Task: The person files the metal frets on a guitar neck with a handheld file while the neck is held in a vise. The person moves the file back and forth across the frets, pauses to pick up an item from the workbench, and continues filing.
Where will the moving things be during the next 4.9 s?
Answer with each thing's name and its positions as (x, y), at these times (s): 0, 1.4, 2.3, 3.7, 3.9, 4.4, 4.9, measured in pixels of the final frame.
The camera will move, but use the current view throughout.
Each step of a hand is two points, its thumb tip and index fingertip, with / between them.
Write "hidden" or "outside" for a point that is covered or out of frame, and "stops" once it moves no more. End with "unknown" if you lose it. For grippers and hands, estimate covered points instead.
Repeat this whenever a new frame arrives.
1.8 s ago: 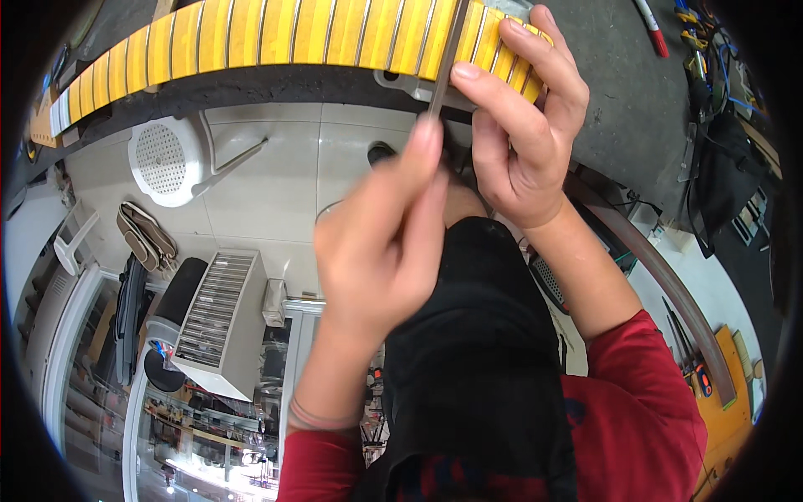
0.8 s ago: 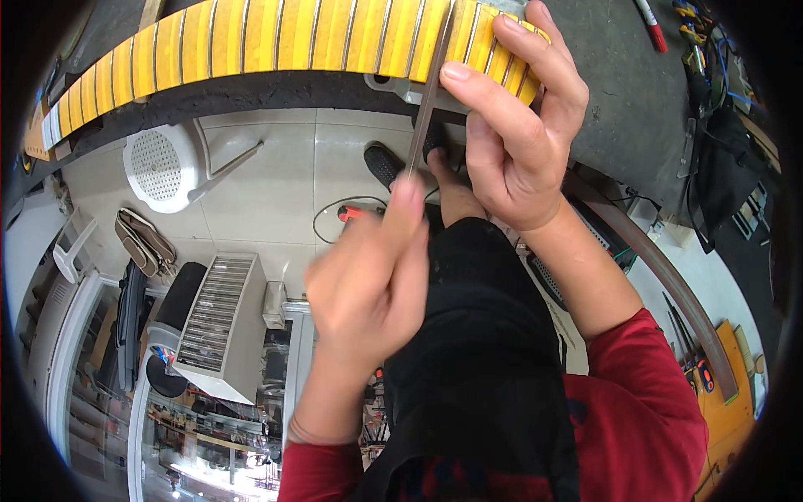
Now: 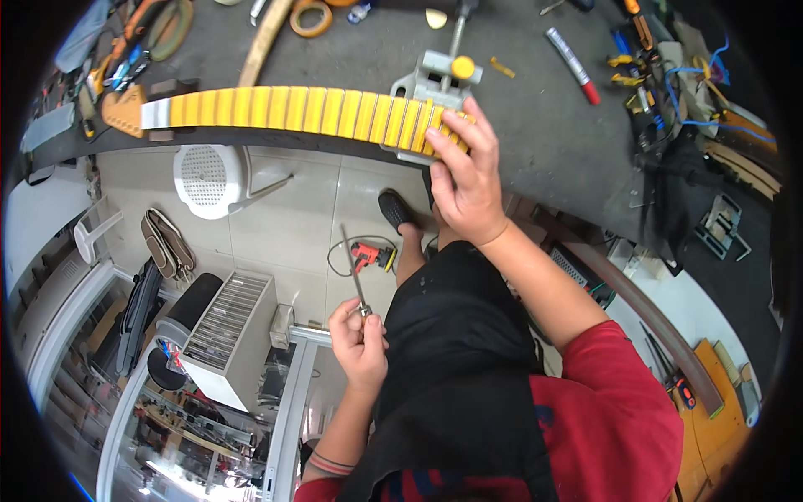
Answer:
metal hand file: (355, 279) (261, 314) (253, 240) (434, 183) (453, 186) (456, 178) (453, 177)
red-handled dusting brush: hidden (405, 305) (610, 102) (598, 32) stops
yellow-taped guitar neck: (289, 108) (289, 108) (289, 108) (289, 108) (289, 108) (246, 110) (241, 110)
left hand: (372, 319)/(354, 301) (303, 359)/(279, 334) (267, 266)/(256, 268) (371, 137)/(384, 122) (393, 141)/(408, 128) (383, 140)/(408, 125) (390, 138)/(408, 126)
right hand: (438, 164)/(424, 133) (448, 237)/(456, 191) (557, 134)/(577, 117) outside/(475, 5) outside/(477, 4) outside/(460, 5) outside/(453, 5)

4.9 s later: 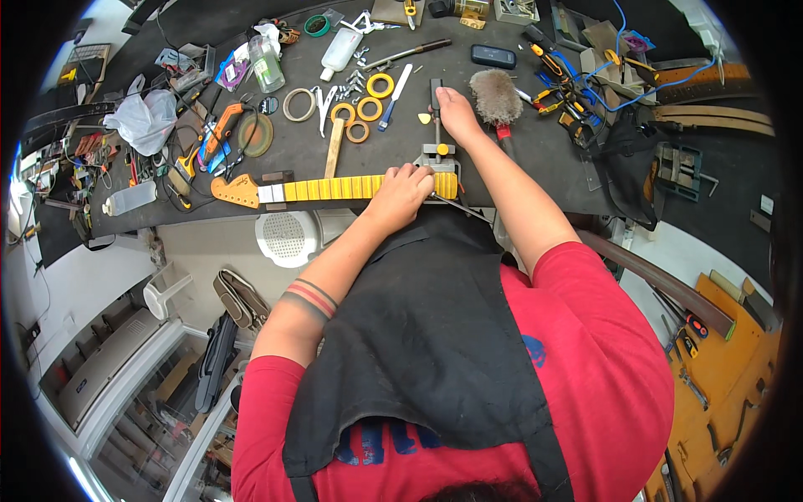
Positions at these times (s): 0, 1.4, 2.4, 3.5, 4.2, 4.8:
left hand: (419, 192)/(426, 184) (417, 192)/(425, 185) (408, 193)/(416, 184) (401, 194)/(410, 186) stops
right hand: (424, 89)/(435, 94) (429, 89)/(431, 98) (433, 82)/(431, 96) (435, 106)/(445, 97) (434, 173)/(434, 171) (433, 94)/(429, 97)

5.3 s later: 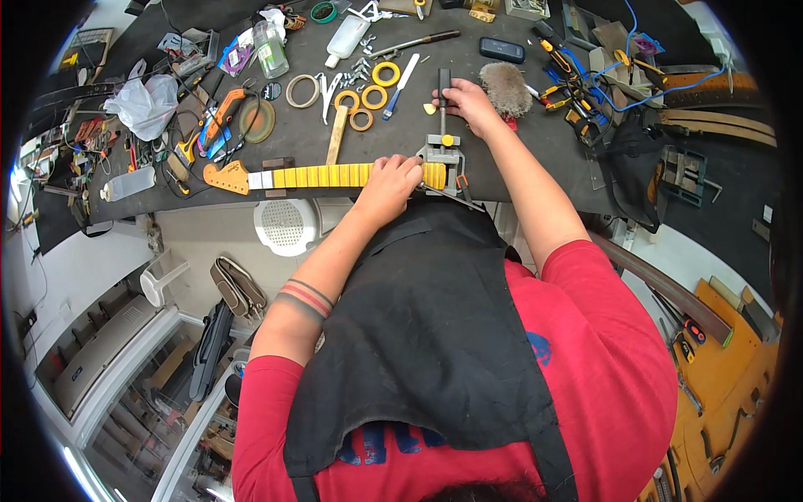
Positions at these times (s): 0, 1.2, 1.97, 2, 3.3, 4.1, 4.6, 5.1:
metal hand file: (450, 198) (447, 196) (351, 188) (351, 188) (418, 201) (422, 212) (428, 186) (426, 163)
yellow-taped guitar neck: (325, 176) (321, 179) (351, 177) stops
left hand: (402, 184)/(415, 175) (403, 184)/(412, 176) (359, 209)/(353, 207) (354, 209)/(355, 206) (417, 238)/(412, 219) (419, 243)/(418, 227) (421, 225)/(421, 209) (424, 222)/(423, 206)
right hand: (439, 88)/(437, 83) (438, 84)/(438, 91) (449, 86)/(442, 91) (451, 88)/(444, 92) (444, 196)/(425, 185) stops

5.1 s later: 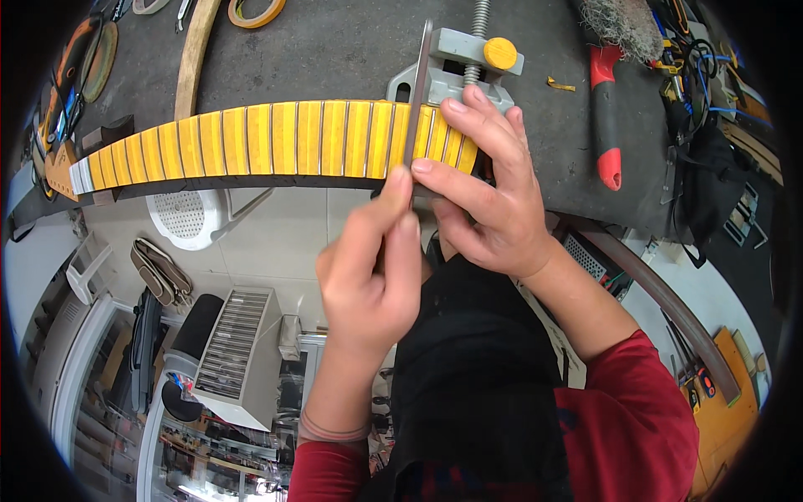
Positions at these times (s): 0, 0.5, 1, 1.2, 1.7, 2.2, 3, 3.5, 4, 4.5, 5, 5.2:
metal hand file: (415, 107) (422, 113) (410, 196) (421, 132) (422, 99) (424, 101) (406, 204) (402, 225) (419, 137) (423, 102) (420, 168) (415, 159)
left hand: (399, 246)/(400, 210) (402, 243)/(400, 202) (394, 278)/(396, 244) (403, 248)/(403, 206) (406, 231)/(405, 185) (402, 219)/(390, 170) (391, 290)/(380, 260) (401, 292)/(392, 264) (413, 250)/(407, 216) (416, 232)/(409, 191) (405, 266)/(403, 232) (410, 258)/(407, 221)
right hand: (451, 194)/(417, 169) (458, 192)/(424, 167) (459, 194)/(425, 171) (452, 203)/(418, 169) (454, 193)/(418, 165) (459, 188)/(423, 158) (463, 183)/(427, 154) (451, 208)/(419, 172) (450, 207)/(419, 172) (453, 198)/(418, 166) stops

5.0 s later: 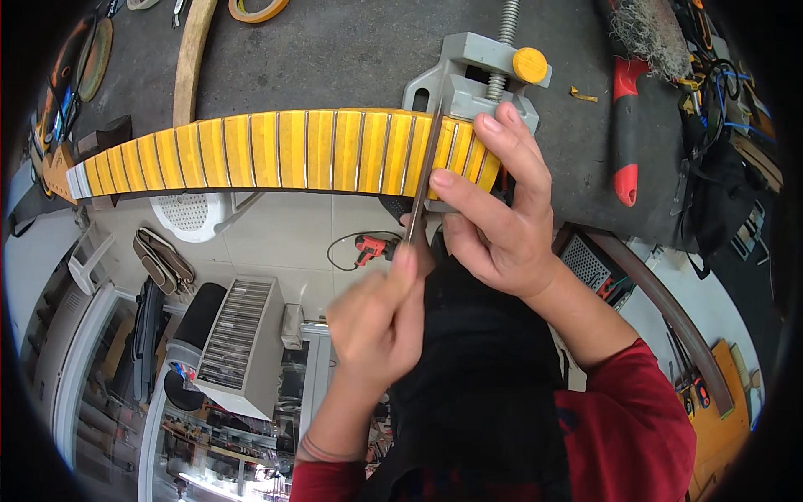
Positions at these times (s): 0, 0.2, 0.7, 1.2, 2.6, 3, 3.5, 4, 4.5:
metal hand file: (424, 178) (418, 169) (432, 101) (426, 142) (415, 212) (396, 251) (432, 119) (427, 145) (407, 227)
left hand: (407, 279)/(406, 247) (412, 271)/(410, 236) (417, 245)/(416, 203) (411, 265)/(405, 230) (403, 283)/(401, 259) (396, 315)/(387, 301) (421, 241)/(409, 203) (412, 256)/(410, 232) (397, 295)/(394, 277)
right hand: (457, 207)/(425, 180) (457, 208)/(421, 181) (455, 204)/(423, 177) (462, 197)/(429, 173) (468, 191)/(429, 186) (467, 188)/(428, 185) (460, 191)/(427, 191) (465, 188)/(426, 187) (463, 184)/(427, 186)

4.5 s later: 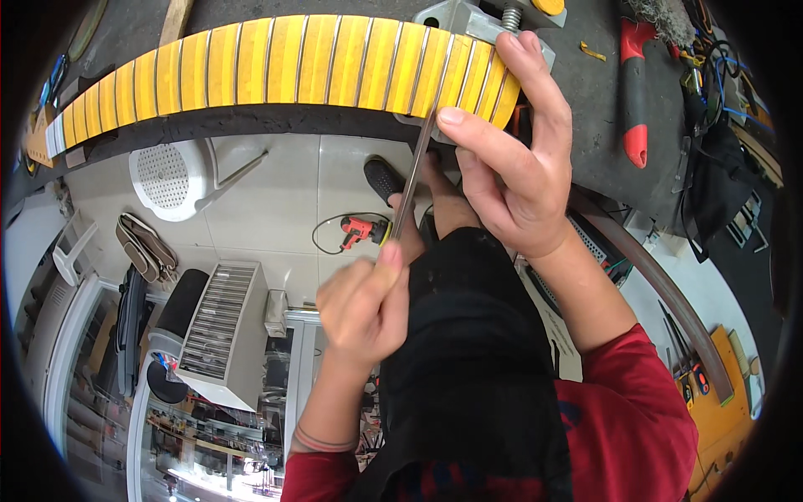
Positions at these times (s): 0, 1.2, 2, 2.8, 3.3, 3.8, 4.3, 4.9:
metal hand file: (412, 178) (413, 188) (417, 177) (416, 177) (422, 150) (445, 90) (435, 95) (426, 121)
left hand: (396, 258)/(397, 231) (404, 259)/(403, 226) (405, 257)/(406, 221) (407, 255)/(405, 219) (405, 247)/(404, 214) (404, 224)/(416, 174) (413, 228)/(424, 183) (406, 229)/(420, 193)
right hand: (476, 131)/(443, 117) (469, 154)/(439, 119) (464, 171)/(437, 126) (466, 160)/(438, 120) (469, 153)/(440, 116) (469, 148)/(449, 97) (465, 143)/(446, 98) (465, 149)/(440, 105)

